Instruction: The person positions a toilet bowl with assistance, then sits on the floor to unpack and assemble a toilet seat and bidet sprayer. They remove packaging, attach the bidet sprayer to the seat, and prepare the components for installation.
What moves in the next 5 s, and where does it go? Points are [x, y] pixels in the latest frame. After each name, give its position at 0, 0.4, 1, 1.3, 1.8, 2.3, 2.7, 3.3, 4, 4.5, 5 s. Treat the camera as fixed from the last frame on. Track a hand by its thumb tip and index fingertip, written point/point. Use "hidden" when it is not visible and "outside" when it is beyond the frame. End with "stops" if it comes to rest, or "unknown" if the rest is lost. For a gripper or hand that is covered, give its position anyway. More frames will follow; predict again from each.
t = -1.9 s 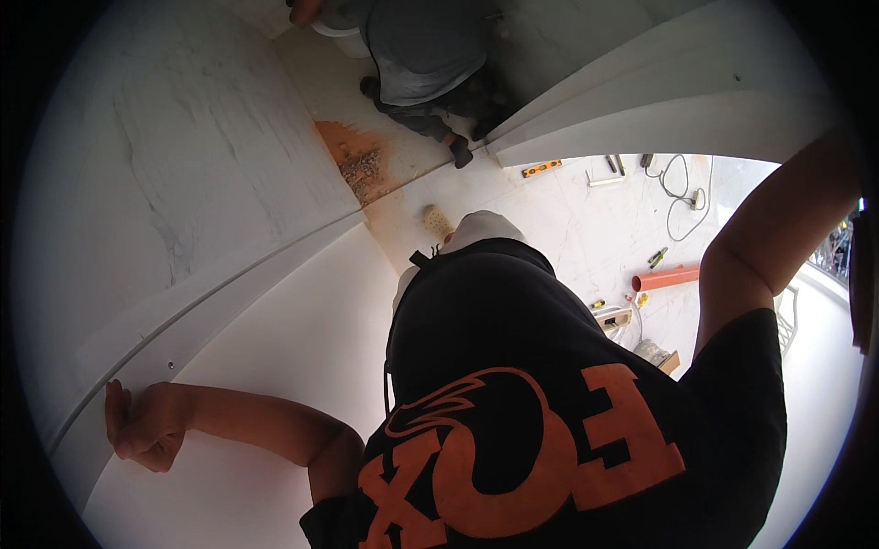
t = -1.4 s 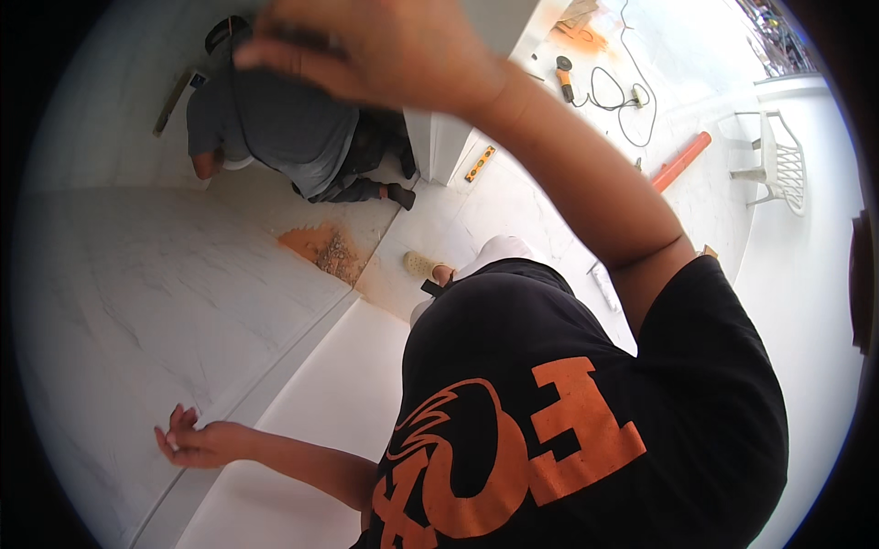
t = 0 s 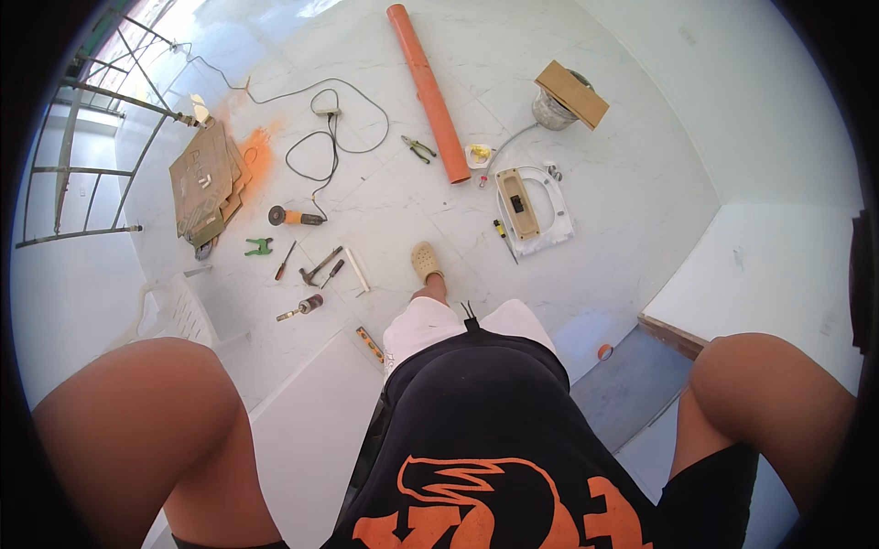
white ceramic toilet tank lid with beige underside: [518, 203] [518, 203] [518, 203] [518, 203] [516, 204] [559, 207] [593, 205] [595, 197] stops

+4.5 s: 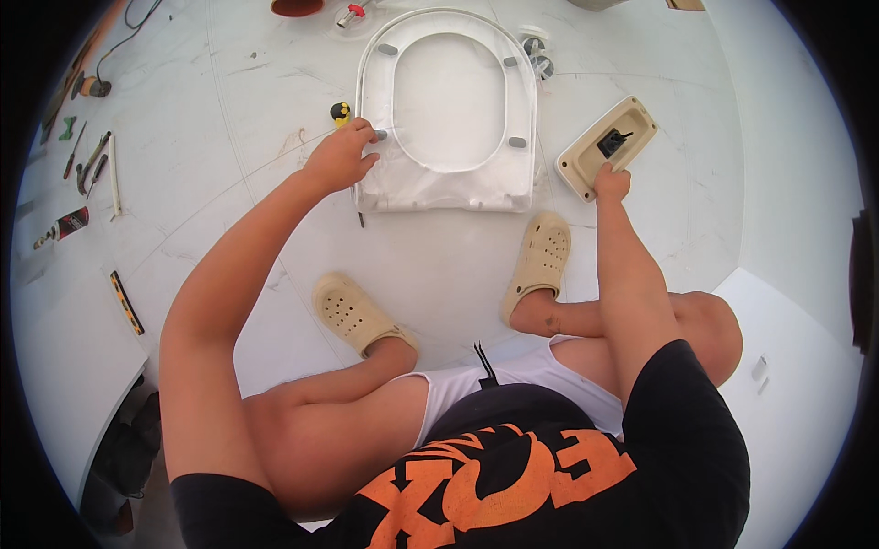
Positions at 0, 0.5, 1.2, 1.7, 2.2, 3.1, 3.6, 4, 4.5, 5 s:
white ceramic toilet tank lid with beige underside: [607, 145] [608, 146] [626, 137] [627, 131] [617, 117] [610, 118] [608, 120] [607, 119] [608, 121] [620, 124]
right hand: [605, 160]/[616, 172] [607, 156]/[616, 169] [622, 144]/[642, 155] [618, 141]/[640, 149] [598, 129]/[624, 130] [585, 123]/[624, 131] [590, 118]/[619, 139] [586, 118]/[622, 125] [592, 116]/[629, 112] [606, 117]/[635, 120]

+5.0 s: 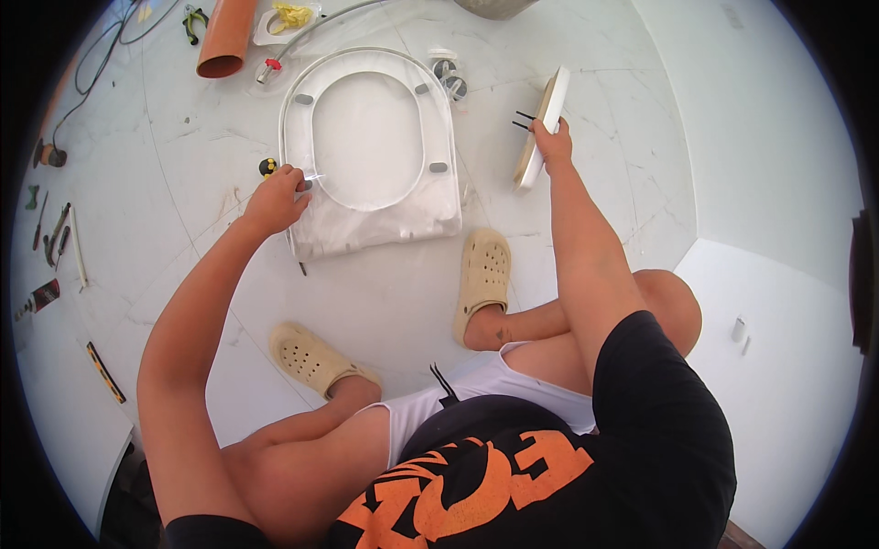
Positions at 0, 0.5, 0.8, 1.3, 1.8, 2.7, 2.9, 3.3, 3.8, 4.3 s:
white ceramic toilet tank lid with beige underside: [543, 128] [543, 129] [549, 133] [263, 99] [168, 327] [153, 358] [155, 369] [153, 366] [155, 381] [147, 358]
left hand: [304, 198]/[295, 192] [306, 199]/[299, 190] [296, 179]/[287, 167] [192, 190]/[248, 178] [134, 302]/[152, 303] [116, 325]/[145, 313] [108, 325]/[143, 313] [109, 332]/[142, 317] [98, 344]/[132, 330] [111, 319]/[138, 313]
right hand: [528, 123]/[560, 120] [530, 120]/[554, 129] [541, 126]/[564, 132] [324, 166]/[328, 99] [244, 348]/[190, 269] [187, 389]/[123, 326] [188, 391]/[121, 319] [190, 388]/[130, 313] [191, 394]/[129, 337] [181, 383]/[120, 314]

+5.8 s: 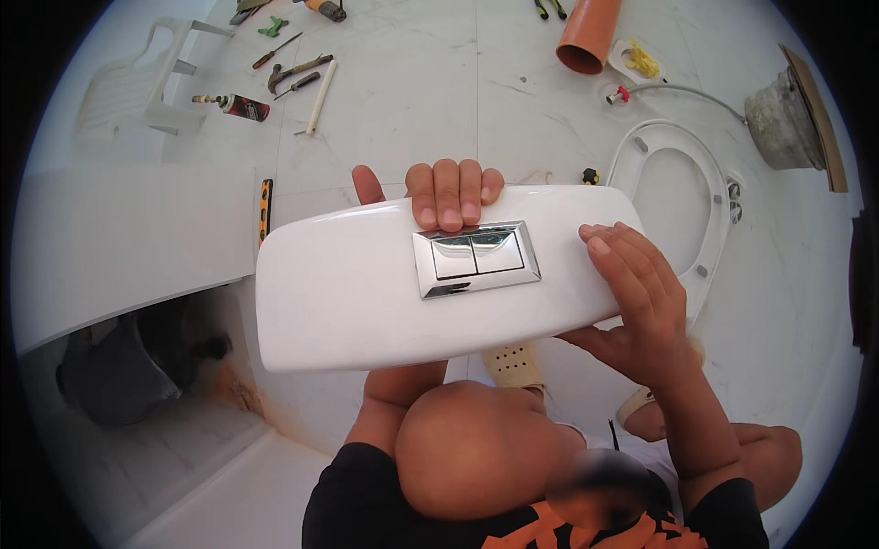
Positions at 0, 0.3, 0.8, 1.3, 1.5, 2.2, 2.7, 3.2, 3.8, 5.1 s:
white ceramic toilet tank lid with beige underside: [453, 277] [468, 166] [545, 168] [547, 177] [544, 180] [523, 141] [506, 133] [514, 142] [468, 197] [458, 217]
left hand: [367, 166]/[421, 224] [379, 153]/[464, 130] [517, 137]/[527, 124] [530, 158]/[530, 144] [537, 155]/[534, 141] [539, 170]/[503, 140] [529, 165]/[492, 136] [531, 161]/[503, 141] [438, 201]/[472, 170] [445, 198]/[474, 189]
right hand: [554, 329]/[585, 237] [587, 280]/[604, 208] [643, 222]/[613, 209] [635, 221]/[604, 216] [631, 225]/[603, 220] [572, 192]/[573, 199] [553, 209]/[554, 191] [562, 200]/[565, 182] [541, 330]/[590, 223] [516, 327]/[557, 176]

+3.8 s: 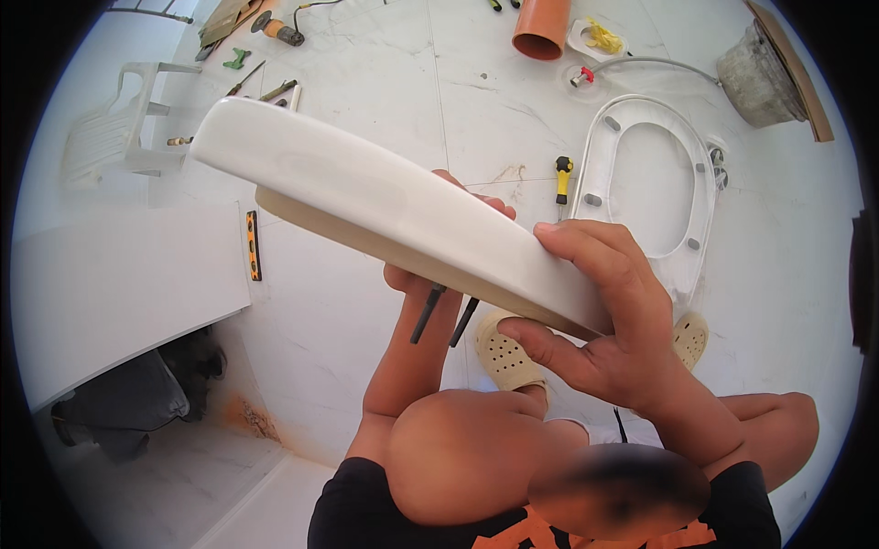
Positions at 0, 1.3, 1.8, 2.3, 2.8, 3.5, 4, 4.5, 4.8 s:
white ceramic toilet tank lid with beige underside: [419, 226] [409, 250] [525, 213] [547, 225] [543, 234] [466, 250] [430, 263] [446, 238] [445, 230]
folded brown cardboard sheet: hidden hidden hidden hidden hidden [791, 67] [775, 48] [524, 110] [479, 167]
left hand: [395, 232]/[424, 195] [402, 227]/[430, 213] [489, 180]/[509, 174] [521, 194]/[523, 190] [523, 207]/[519, 203] [433, 235]/[445, 224] [387, 254]/[404, 238] [413, 227]/[424, 212] [417, 208]/[429, 202]
right hand: [511, 348]/[541, 239] [479, 352]/[495, 198] [557, 237]/[561, 211] [566, 236]/[572, 220] [572, 243]/[579, 247] [824, 134]/[815, 141] [807, 104]/[803, 108] [592, 158]/[595, 149] [520, 255]/[515, 268]

